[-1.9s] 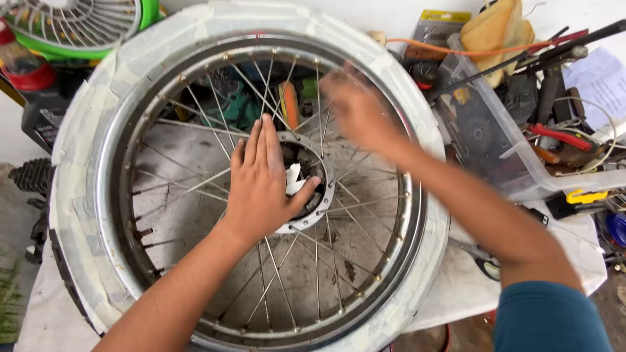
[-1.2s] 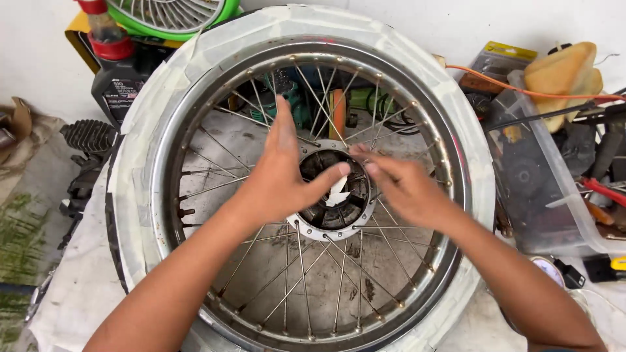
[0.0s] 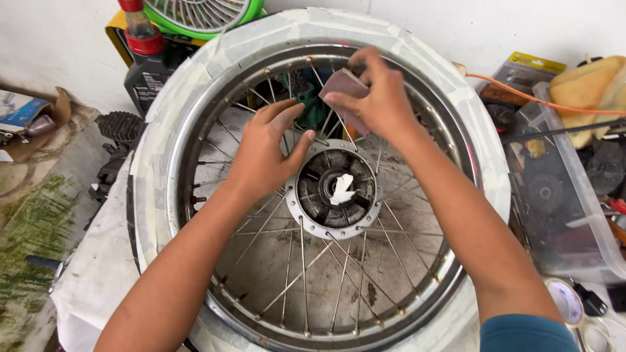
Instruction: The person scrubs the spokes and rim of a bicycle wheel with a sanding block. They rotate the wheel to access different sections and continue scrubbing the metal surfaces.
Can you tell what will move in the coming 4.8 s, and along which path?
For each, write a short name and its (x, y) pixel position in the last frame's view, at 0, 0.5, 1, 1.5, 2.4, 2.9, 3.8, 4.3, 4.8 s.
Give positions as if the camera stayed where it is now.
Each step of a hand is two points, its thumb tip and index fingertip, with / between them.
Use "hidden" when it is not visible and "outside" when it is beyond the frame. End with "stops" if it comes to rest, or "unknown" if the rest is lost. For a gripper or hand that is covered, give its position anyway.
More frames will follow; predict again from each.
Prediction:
folded reddish-brown sandpaper: (346, 98) (342, 89) (352, 71) (347, 84) (306, 83) (321, 90) (330, 89) (333, 109) (333, 106)
left hand: (311, 134)/(303, 106) (308, 128)/(295, 82) (294, 119)/(283, 81) (291, 117)/(276, 74) (284, 115)/(265, 70) (283, 108)/(231, 48) (285, 108)/(239, 50) (285, 110)/(237, 49) (283, 109)/(232, 48)
right hand: (331, 94)/(353, 65) (327, 79)/(355, 68) (340, 73)/(364, 83) (335, 91)/(340, 77) (309, 107)/(297, 85) (322, 115)/(318, 111) (321, 96)/(318, 80) (314, 123)/(316, 120) (336, 97)/(331, 85)

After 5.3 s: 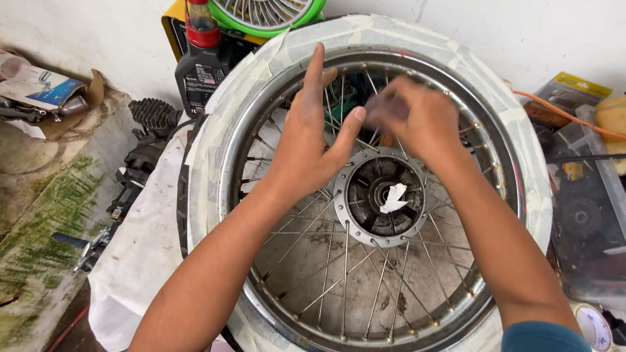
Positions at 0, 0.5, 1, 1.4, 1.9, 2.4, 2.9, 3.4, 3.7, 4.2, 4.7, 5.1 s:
folded reddish-brown sandpaper: (385, 110) (389, 120) (398, 114) (385, 107) (402, 132) (422, 114) (407, 102) (423, 135) (418, 129) (415, 138) (421, 132) (413, 125)
left hand: (361, 112)/(315, 46) (384, 141)/(387, 102) (379, 139)/(372, 120) (370, 142)/(355, 125) (375, 136)/(374, 130) (399, 122)/(383, 120) (401, 120)/(388, 106) (418, 161)/(402, 135) (409, 157)/(407, 127) (404, 161)/(403, 140) (408, 146)/(415, 135) (398, 143)/(404, 126)
right hand: (370, 116)/(381, 100) (388, 133)/(380, 108) (509, 116)/(530, 94) (488, 144)/(522, 113) (479, 154)/(524, 114) (475, 152)/(523, 116) (476, 151)/(528, 113) (470, 152)/(525, 115) stops

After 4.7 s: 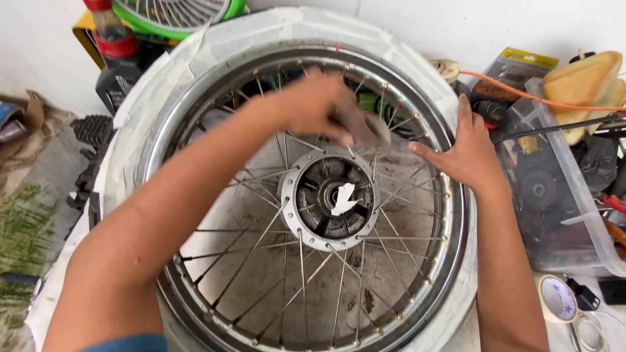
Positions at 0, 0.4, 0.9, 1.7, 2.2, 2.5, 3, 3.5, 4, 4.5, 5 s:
folded reddish-brown sandpaper: (362, 126) (356, 119) (366, 121) (372, 101) (379, 84) (355, 106) (351, 90) (353, 101) (344, 126) (349, 124) (334, 91)
left hand: (350, 143)/(357, 131) (342, 140)/(347, 121) (358, 137)/(357, 123) (353, 114)/(337, 104) (305, 109)/(293, 100) (304, 110)/(291, 104) stops
right hand: (408, 146)/(466, 97) (412, 144)/(467, 93) (412, 146)/(466, 93) (366, 110)/(368, 102) (384, 92)/(381, 84) (378, 134)/(344, 90) (359, 123)/(341, 88) (353, 128)/(340, 87) (355, 149)/(322, 132) (343, 139)/(332, 131) (330, 124)/(322, 90)

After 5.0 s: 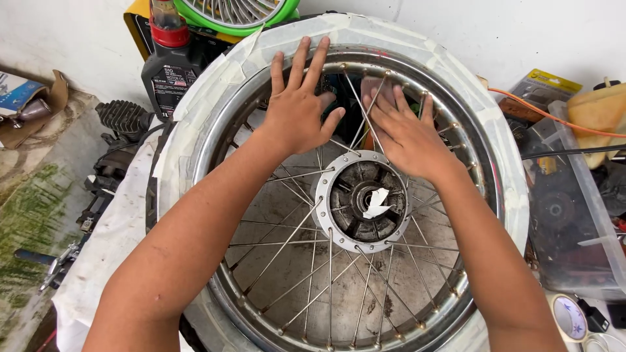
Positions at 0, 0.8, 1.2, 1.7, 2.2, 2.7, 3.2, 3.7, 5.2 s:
folded reddish-brown sandpaper: (377, 96) (384, 115) (381, 117) (363, 118) (402, 109) (393, 130) (398, 136) stops
left hand: (346, 110)/(330, 108) (348, 110)/(336, 103) (349, 110)/(335, 109) (348, 111)/(333, 112) (348, 111)/(335, 109) (346, 111)/(335, 110) (337, 94)/(335, 83) (336, 92)/(336, 79) (331, 87)/(336, 66)
right hand: (370, 127)/(363, 94) (385, 141)/(374, 108) (399, 148)/(371, 132) (397, 149)/(356, 139) (421, 136)/(392, 120) (382, 146)/(387, 124) (382, 147)/(392, 132) (367, 149)/(395, 133) (384, 144)/(381, 147)

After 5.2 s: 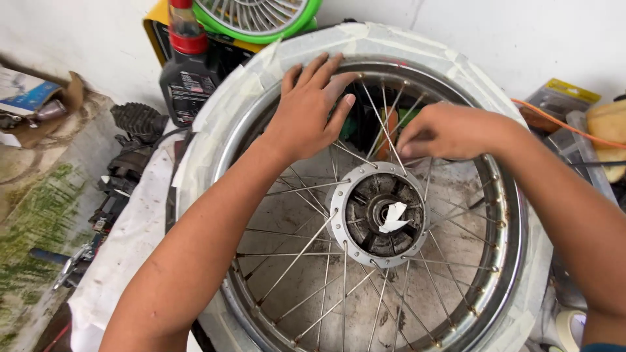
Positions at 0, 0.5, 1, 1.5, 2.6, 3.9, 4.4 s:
folded reddish-brown sandpaper: (415, 149) (313, 94) (317, 94) (334, 123) (341, 152) (360, 153) (354, 142)
spoked wheel with masking-taped tire: (360, 211) (365, 220) (373, 216) (360, 212) (369, 218) stops
left hand: (351, 98)/(355, 76) (297, 108)/(323, 51) (290, 111)/(338, 87) (306, 140)/(344, 123) (318, 172)/(362, 148) (323, 169)/(366, 153) (360, 179)/(375, 141)
right hand: (402, 156)/(398, 159) (417, 109)/(422, 82) (454, 128)/(456, 117) (511, 112)/(508, 111) (497, 116)/(507, 108) (491, 116)/(503, 107) (496, 118)/(506, 107)

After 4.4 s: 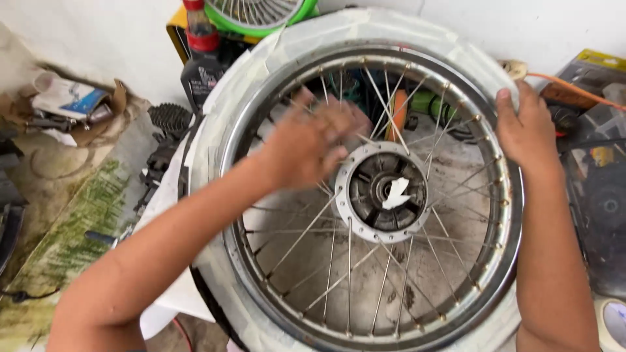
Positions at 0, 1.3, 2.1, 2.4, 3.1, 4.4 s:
folded reddish-brown sandpaper: (347, 119) (327, 142) (327, 146) (327, 151) (327, 108) (362, 63)
left hand: (352, 154)/(369, 118) (397, 191)/(347, 143) (353, 196)/(347, 140) (357, 201)/(348, 157) (328, 96)/(331, 100) (302, 63)/(276, 28)
right hand: (503, 91)/(518, 80) (502, 90)/(516, 80) (507, 97)/(518, 84) (505, 94)/(516, 82) (503, 93)/(517, 81) (362, 63)/(356, 57)

